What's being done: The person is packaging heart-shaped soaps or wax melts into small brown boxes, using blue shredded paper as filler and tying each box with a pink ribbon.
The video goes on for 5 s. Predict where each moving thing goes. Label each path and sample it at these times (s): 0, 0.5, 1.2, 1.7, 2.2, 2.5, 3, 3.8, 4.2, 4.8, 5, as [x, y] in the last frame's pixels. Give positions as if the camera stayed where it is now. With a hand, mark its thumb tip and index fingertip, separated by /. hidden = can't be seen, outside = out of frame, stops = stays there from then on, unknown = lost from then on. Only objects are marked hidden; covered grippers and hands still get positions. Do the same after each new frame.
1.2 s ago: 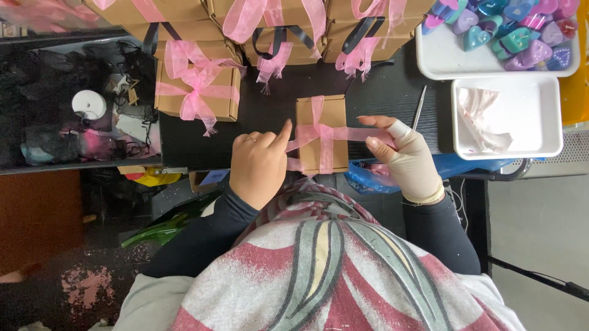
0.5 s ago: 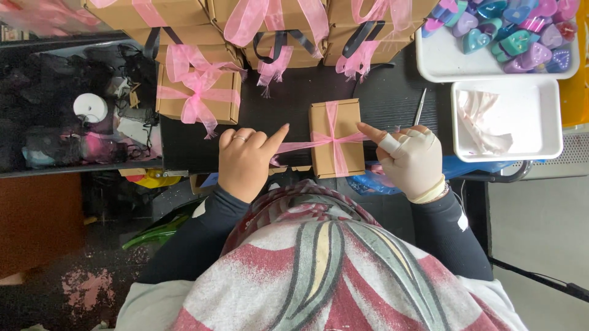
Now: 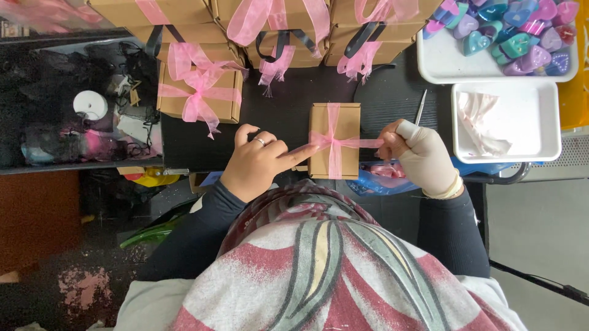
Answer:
small brown cardboard box: [335, 141] [341, 153] [344, 141] [343, 141] [341, 142] [336, 143] stops
left hand: [282, 153]/[316, 144] [283, 150]/[317, 142] [288, 184]/[301, 130] [316, 165]/[305, 142] [317, 157]/[309, 160] [307, 167]/[306, 171] [326, 158]/[345, 150] [332, 152]/[339, 142] [331, 151]/[336, 147] [335, 151]/[342, 154] [333, 151]/[339, 157]
right hand: [386, 137]/[379, 142] [381, 153]/[385, 165] [344, 143]/[368, 148] [346, 143]/[365, 147] [343, 144]/[365, 147] [337, 147]/[363, 150] [344, 153]/[359, 150] [340, 149]/[358, 151] [342, 142]/[362, 148] [389, 122]/[388, 133] [384, 140]/[385, 153]

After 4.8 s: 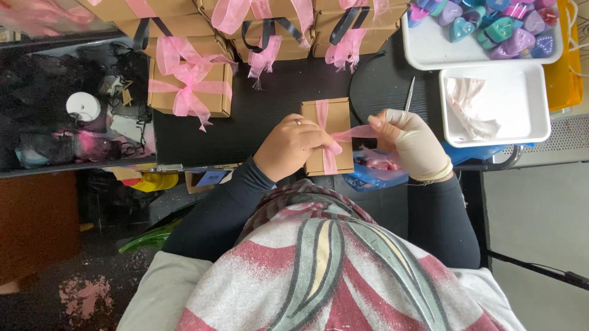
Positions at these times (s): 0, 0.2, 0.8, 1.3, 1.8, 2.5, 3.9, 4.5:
small brown cardboard box: [328, 137] [327, 138] [323, 130] [324, 137] [327, 146] [325, 147] [325, 128] [203, 99]
sheer pink ribbon: [333, 141] [334, 143] [324, 139] [326, 147] [324, 155] [329, 150] [324, 138] [208, 111]
left hand: [327, 146]/[333, 150] [324, 146]/[330, 152] [320, 135]/[337, 108] [323, 141]/[332, 139] [319, 150]/[332, 146] [329, 156]/[320, 133] [197, 122]/[123, 101] [199, 119]/[146, 89]
right hand: [379, 115]/[380, 127] [375, 134]/[377, 147] [313, 169]/[310, 166] [339, 153]/[346, 152] [336, 149]/[344, 141] [335, 148]/[345, 153] [333, 164]/[318, 110] [237, 129]/[204, 66]

